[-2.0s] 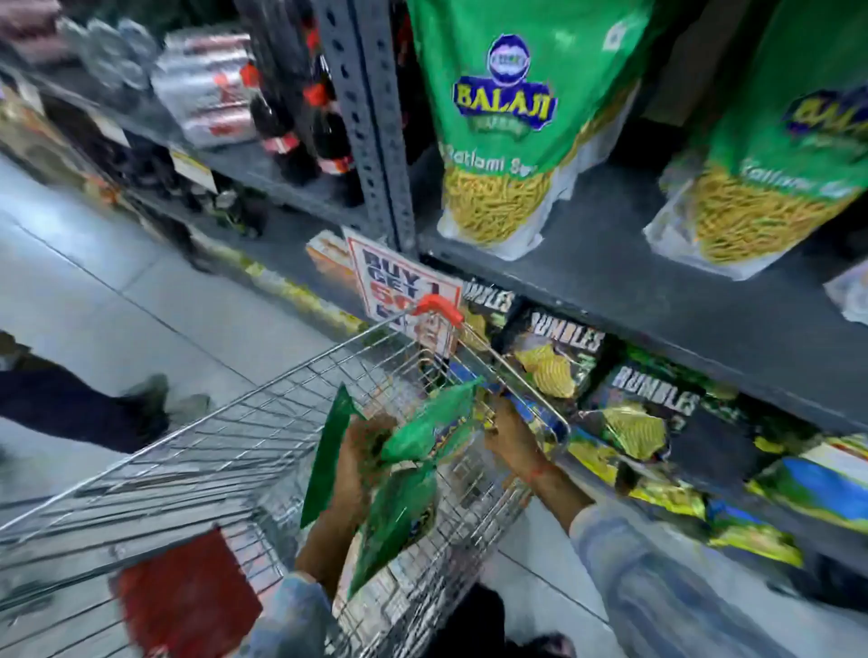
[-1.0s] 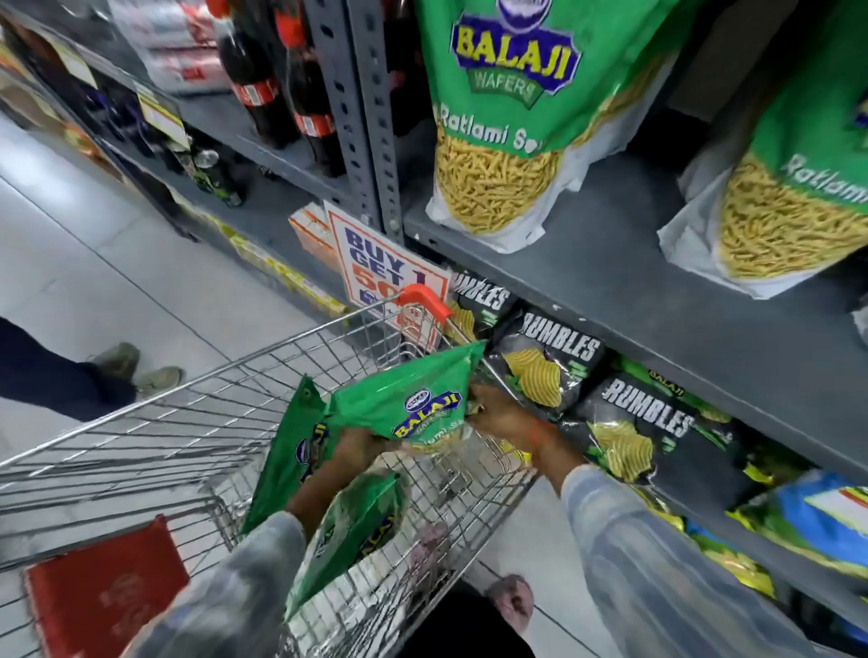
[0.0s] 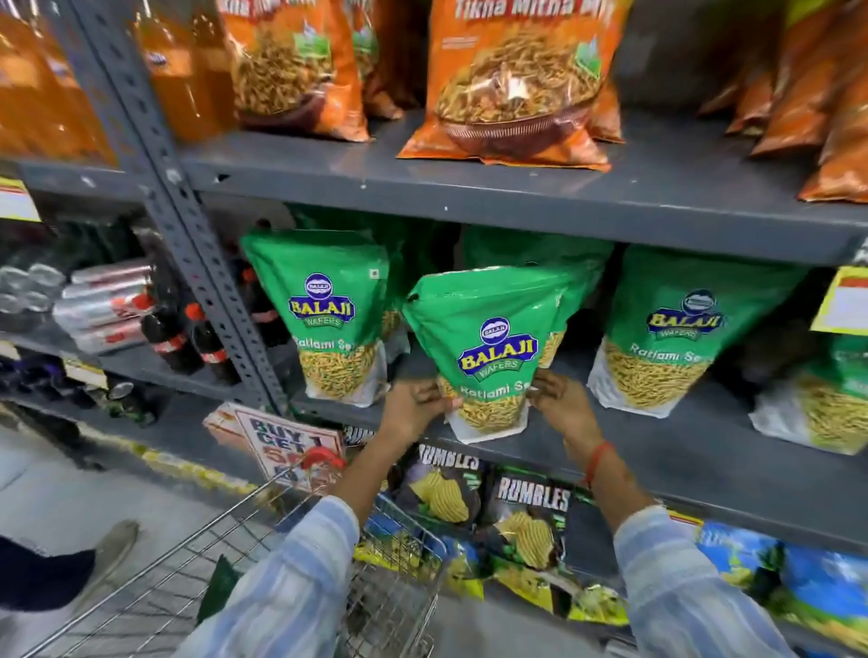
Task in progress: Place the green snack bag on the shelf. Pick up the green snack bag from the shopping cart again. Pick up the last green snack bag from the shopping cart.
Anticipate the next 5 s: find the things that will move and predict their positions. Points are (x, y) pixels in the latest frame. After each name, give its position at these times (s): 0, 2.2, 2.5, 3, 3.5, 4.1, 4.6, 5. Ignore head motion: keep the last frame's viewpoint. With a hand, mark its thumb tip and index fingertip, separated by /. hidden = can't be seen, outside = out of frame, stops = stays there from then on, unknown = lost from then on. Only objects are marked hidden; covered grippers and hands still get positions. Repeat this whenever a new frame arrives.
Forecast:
green Balaji snack bag: (491, 350) (509, 338) stops
green Balaji snack bag: hidden (378, 508) (542, 432) (687, 398) (671, 391) stops
green Balaji snack bag: (220, 586) (220, 586) (220, 586) (220, 586) (220, 586) (220, 586) (226, 649) (254, 635)
left hand: (456, 407)/(450, 390) (361, 581)/(348, 581) (496, 525)/(485, 488) (634, 456)/(626, 426) (530, 505)/(511, 472) outside outside outside
right hand: (537, 399)/(518, 383) (427, 522)/(409, 513) (573, 470)/(564, 444) (712, 431)/(702, 411) (598, 494)/(590, 473) (321, 598)/(311, 574) (273, 604)/(268, 579) (307, 616)/(289, 597)

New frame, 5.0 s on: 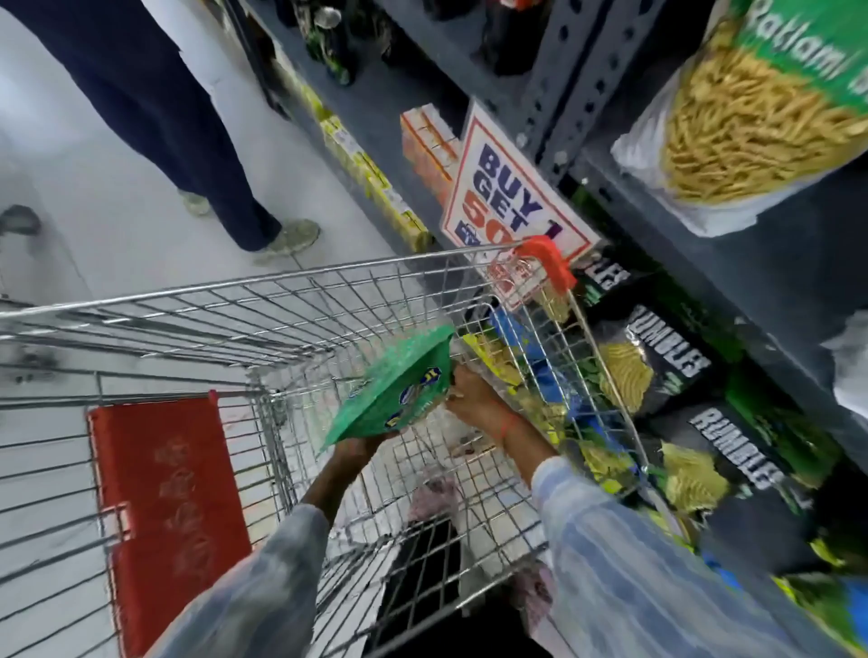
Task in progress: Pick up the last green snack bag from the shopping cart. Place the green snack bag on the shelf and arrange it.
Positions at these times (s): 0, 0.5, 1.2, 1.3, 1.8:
green Balaji snack bag: (397, 389) (712, 465) hidden hidden hidden
left hand: (412, 431)/(385, 405) (588, 501)/(553, 470) outside outside outside
right hand: (447, 404)/(434, 371) (730, 528)/(725, 503) outside outside outside

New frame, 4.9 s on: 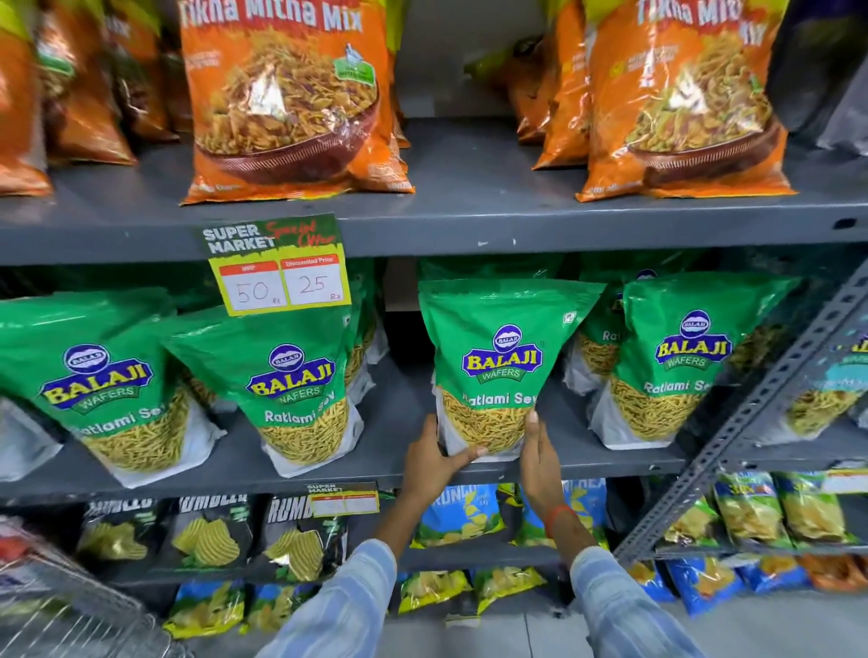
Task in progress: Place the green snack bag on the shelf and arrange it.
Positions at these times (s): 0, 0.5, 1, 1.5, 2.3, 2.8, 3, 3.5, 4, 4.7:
green Balaji snack bag: (95, 387) (95, 387) (95, 387) (95, 387) (95, 387) (95, 387) (143, 380) (167, 376) stops
green Balaji snack bag: (287, 380) (287, 380) (306, 374) (323, 376) (313, 371) (301, 376) stops
left hand: (486, 449)/(452, 425) (366, 427)/(281, 404) (305, 457)/(274, 417) (305, 457)/(291, 412) (302, 460)/(284, 409) (115, 440)/(22, 421) (130, 463)/(89, 424) (147, 466)/(136, 435) (143, 466)/(131, 434) outside
right hand: (530, 414)/(517, 403) (470, 415)/(474, 381) (307, 430)/(330, 404) (311, 438)/(341, 421) (309, 440)/(353, 411) (157, 435)/(183, 405) (141, 439)/(203, 403) (136, 448)/(181, 418) (140, 445)/(193, 414) outside/(32, 410)

